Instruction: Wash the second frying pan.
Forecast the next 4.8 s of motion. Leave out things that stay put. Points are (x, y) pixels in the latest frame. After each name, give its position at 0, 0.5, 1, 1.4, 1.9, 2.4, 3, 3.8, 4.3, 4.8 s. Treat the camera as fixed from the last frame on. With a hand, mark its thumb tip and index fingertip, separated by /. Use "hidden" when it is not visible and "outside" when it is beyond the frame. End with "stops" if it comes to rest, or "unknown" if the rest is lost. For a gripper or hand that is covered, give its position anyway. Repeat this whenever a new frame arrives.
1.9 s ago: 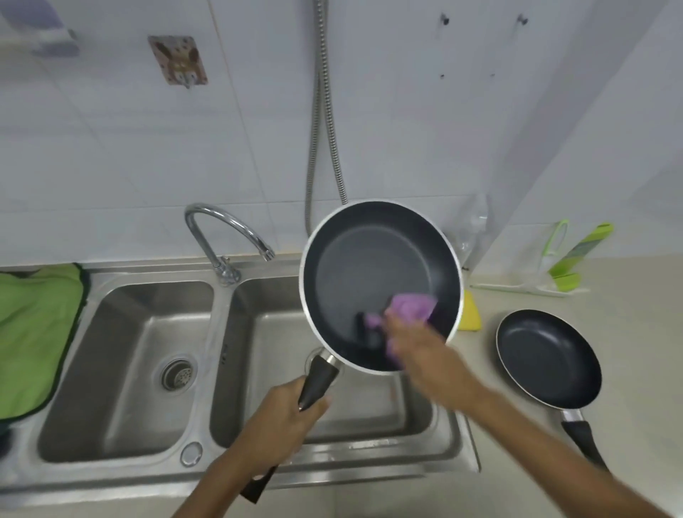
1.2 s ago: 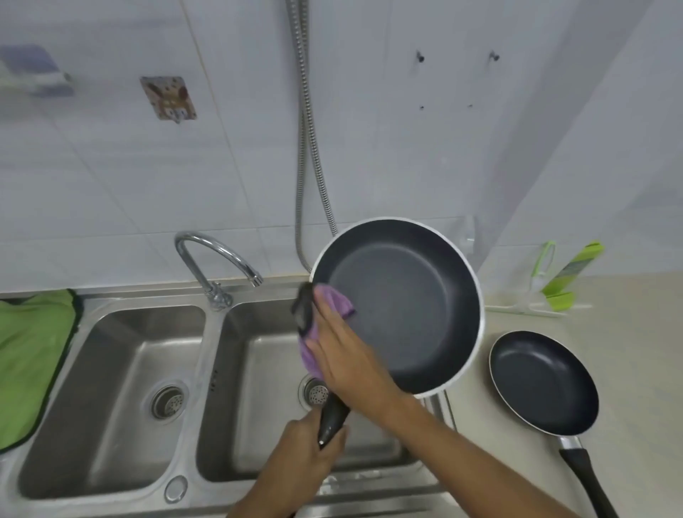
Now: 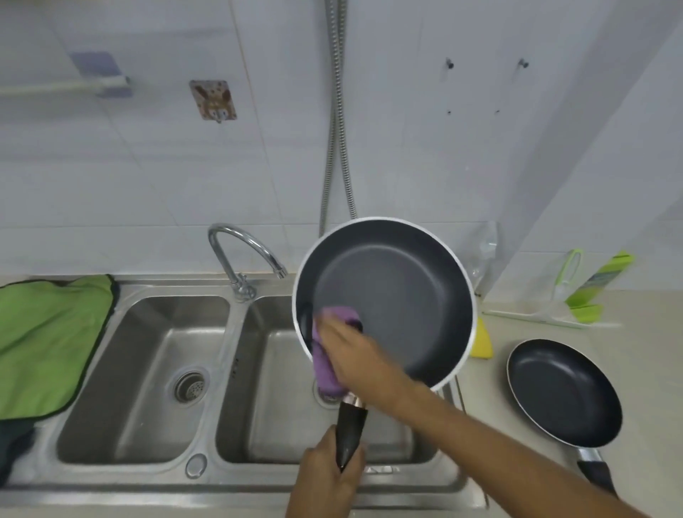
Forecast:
purple frying pan with black interior: (384, 307) (412, 349) (392, 355) (377, 355) (346, 343) (384, 344) (374, 319) (388, 331) (402, 358) (451, 299)
purple cloth with black trim: (332, 344) (370, 365) (378, 408) (346, 379) (443, 260) (375, 279) (348, 233) (387, 378) (508, 467) (520, 482)
left hand: (361, 445)/(353, 447) (360, 463)/(345, 460) (351, 468)/(331, 483) (371, 478)/(343, 482) (358, 450)/(346, 449) (401, 484)/(396, 468) (390, 477)/(377, 462) (362, 500)/(354, 498) outside outside
right hand: (340, 340)/(327, 315) (352, 402)/(350, 369) (359, 430)/(362, 428) (356, 383)/(345, 380) (467, 269)/(454, 250) (390, 281)/(384, 288) (356, 234)/(355, 243) (371, 389)/(367, 388) (485, 482)/(495, 462) outside

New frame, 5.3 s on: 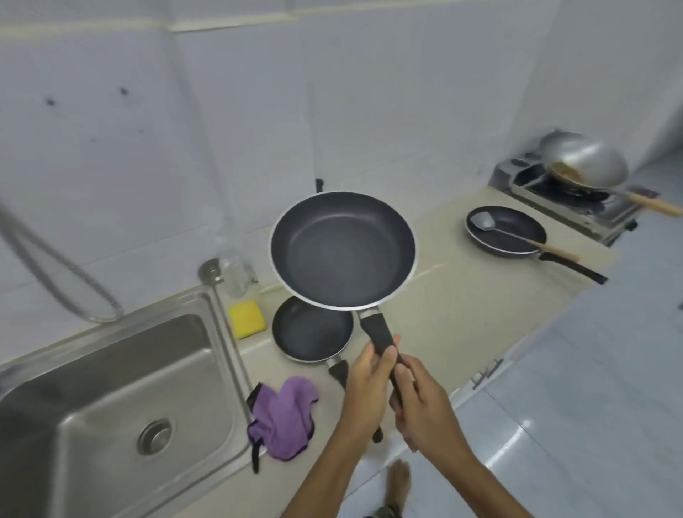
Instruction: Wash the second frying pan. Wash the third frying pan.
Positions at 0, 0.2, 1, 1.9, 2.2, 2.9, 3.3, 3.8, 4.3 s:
purple frying pan with black interior: (344, 251) (421, 239) (449, 258) (442, 272) (440, 273) (452, 269) stops
black frying pan with silver rim: (506, 231) (506, 231) (506, 231) (506, 231) (506, 231) (506, 231) (500, 236) (499, 228) (430, 233)
metal spatula with wooden handle: (525, 239) (525, 239) (525, 239) (525, 239) (525, 239) (525, 239) (525, 239) (528, 233) (477, 241)
left hand: (393, 350)/(400, 334) (452, 321)/(462, 315) (501, 303)/(505, 303) (497, 320)/(498, 321) (496, 321)/(497, 323) (544, 267)/(534, 270) (558, 257)/(570, 258) (563, 248)/(576, 253) (507, 265)/(536, 270)
right hand: (401, 365)/(384, 357) (456, 325)/(448, 337) (507, 311)/(504, 312) (499, 329)/(495, 330) (498, 329)/(495, 332) (584, 242)/(580, 244) (573, 254)/(575, 271) (579, 246)/(589, 263) (541, 269)/(578, 293)

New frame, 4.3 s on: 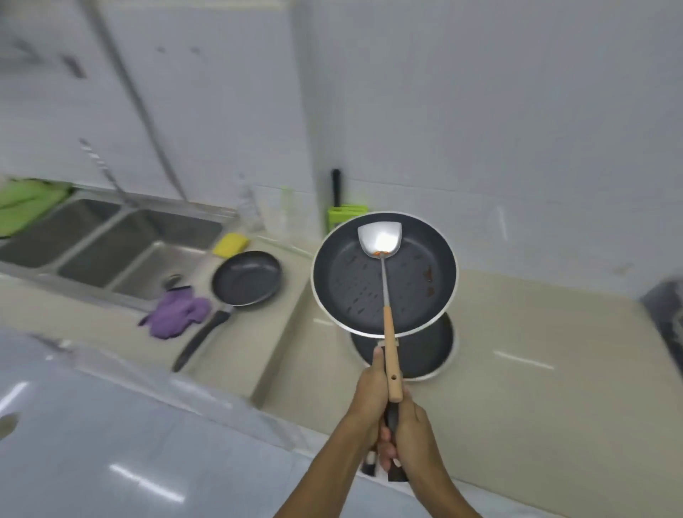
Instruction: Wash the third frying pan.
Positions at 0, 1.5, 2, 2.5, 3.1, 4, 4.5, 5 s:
black frying pan with silver rim: (384, 274) (121, 230) (126, 230) (126, 228) (128, 215) (133, 212) (124, 205) (123, 203)
metal spatula with wooden handle: (386, 307) (127, 235) (153, 270) (164, 270) stops
chrome faucet handle: hidden (103, 187) (103, 187) (103, 187) (103, 187) (59, 169) (26, 160) (26, 160)
left hand: (366, 347)/(392, 380) (99, 270)/(93, 279) (95, 272)/(85, 274) (98, 268)/(90, 271) (104, 245)/(111, 264) (87, 196)/(101, 185) (74, 248)/(81, 255) (89, 240)/(97, 248)
right hand: (386, 380)/(373, 435) (99, 248)/(99, 257) (127, 271)/(139, 282) (142, 272)/(145, 285) (87, 246)/(73, 269) (81, 261)/(82, 269) (72, 249)/(82, 240) (70, 248)/(78, 226)

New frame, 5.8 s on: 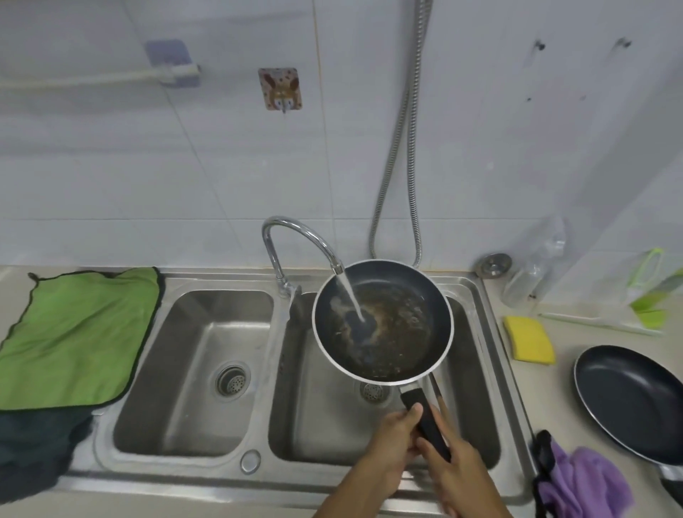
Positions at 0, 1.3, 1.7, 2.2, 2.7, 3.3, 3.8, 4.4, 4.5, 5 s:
black frying pan with silver rim: (382, 321) (358, 301) (362, 306) (377, 322) (383, 314) (384, 323) (387, 346) (382, 348) (382, 346) (374, 345)
chrome faucet handle: (291, 298) (291, 298) (291, 298) (291, 298) (294, 298) (294, 281) stops
left hand: (420, 412)/(433, 418) (398, 392)/(409, 396) (400, 399)/(411, 405) (420, 427)/(427, 430) (294, 326)/(289, 326) (300, 278)/(303, 272) (415, 428)/(425, 449) (432, 428)/(433, 445) (434, 429)/(436, 443) (420, 432)/(421, 446)
right hand: (416, 437)/(419, 394) (407, 435)/(400, 377) (408, 442)/(401, 383) (420, 460)/(413, 398) (429, 451)/(422, 390) (430, 455)/(424, 397) (426, 485)/(419, 422) (413, 484)/(420, 454) (410, 483)/(420, 455) (400, 502)/(405, 470)

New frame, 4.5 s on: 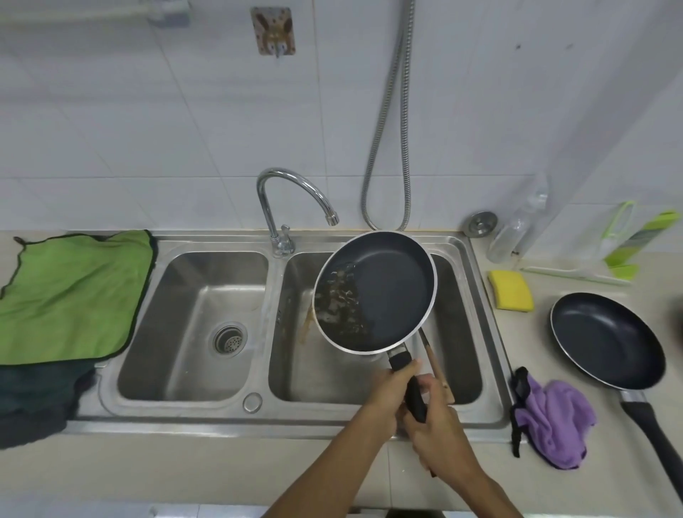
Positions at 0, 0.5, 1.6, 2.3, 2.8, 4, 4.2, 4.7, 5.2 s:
black frying pan with silver rim: (375, 292) (367, 291) (363, 283) (366, 284) (369, 289) (374, 284) (376, 285) (379, 288) (381, 284)
yellow sponge: (511, 290) (511, 290) (345, 278) (364, 292) (367, 298) (356, 297) (352, 264) (348, 281) (349, 281)
left hand: (423, 363)/(425, 376) (410, 368)/(410, 379) (367, 361)/(357, 376) (361, 369)/(352, 380) (361, 374)/(349, 384) (363, 367)/(350, 379) (365, 370)/(354, 382) (366, 373)/(354, 383) (371, 370)/(359, 381)
right hand: (401, 406)/(410, 383) (392, 421)/(397, 396) (356, 298)/(349, 284) (377, 316)/(364, 298) (371, 323)/(373, 318) (362, 317)/(355, 306) (354, 282)/(352, 271) (355, 298)/(348, 283) (355, 301)/(347, 290)

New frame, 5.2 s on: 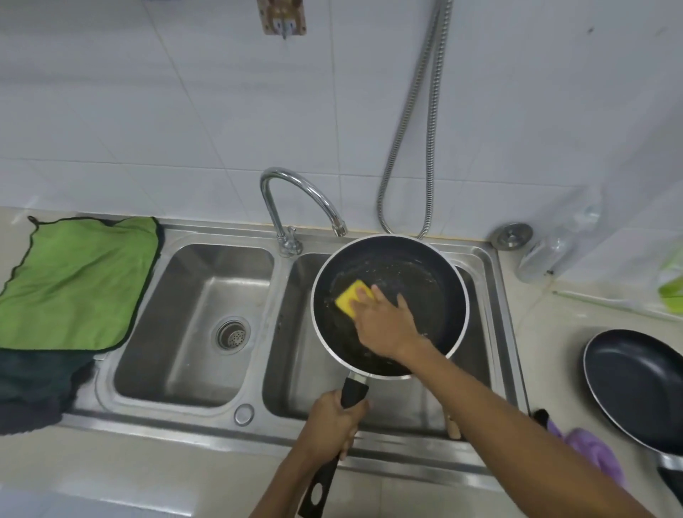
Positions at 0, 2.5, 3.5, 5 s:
black frying pan with silver rim: (390, 307) (356, 306) (390, 313) (387, 306)
yellow sponge: (354, 299) hidden (550, 333) (550, 333)
left hand: (369, 403)/(354, 414) (352, 405)/(337, 421) (437, 403)/(425, 423) (379, 390)/(384, 404)
right hand: (360, 320)/(353, 304) (421, 323)/(426, 318) (431, 402)/(423, 431) (433, 413)/(433, 374)

